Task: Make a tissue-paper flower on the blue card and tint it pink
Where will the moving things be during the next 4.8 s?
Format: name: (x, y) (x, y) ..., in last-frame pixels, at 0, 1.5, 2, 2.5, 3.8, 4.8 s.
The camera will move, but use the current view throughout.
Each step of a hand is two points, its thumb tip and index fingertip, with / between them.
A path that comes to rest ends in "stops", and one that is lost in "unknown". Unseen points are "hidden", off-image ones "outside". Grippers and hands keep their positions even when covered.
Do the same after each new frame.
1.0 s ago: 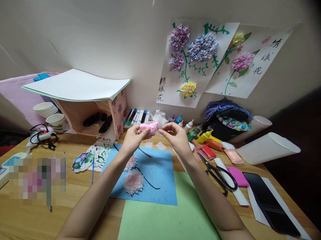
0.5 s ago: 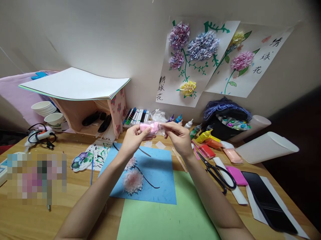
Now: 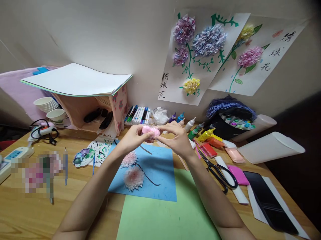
pink clay in clear plastic wrapper: (150, 132) (142, 131) (135, 132) hidden (134, 131) (134, 131)
small piece of pink clay: hidden (191, 125) hidden hidden hidden (154, 140)
left hand: (158, 133)/(156, 134) (148, 132)/(145, 136) (137, 131)/(132, 128) (149, 131)/(149, 135) (168, 140)/(172, 125) (161, 144)/(158, 132)
right hand: (156, 136)/(155, 129) (193, 114)/(189, 128) (161, 143)/(156, 139) (165, 135)/(161, 136) (152, 146)/(146, 125) (151, 149)/(147, 134)

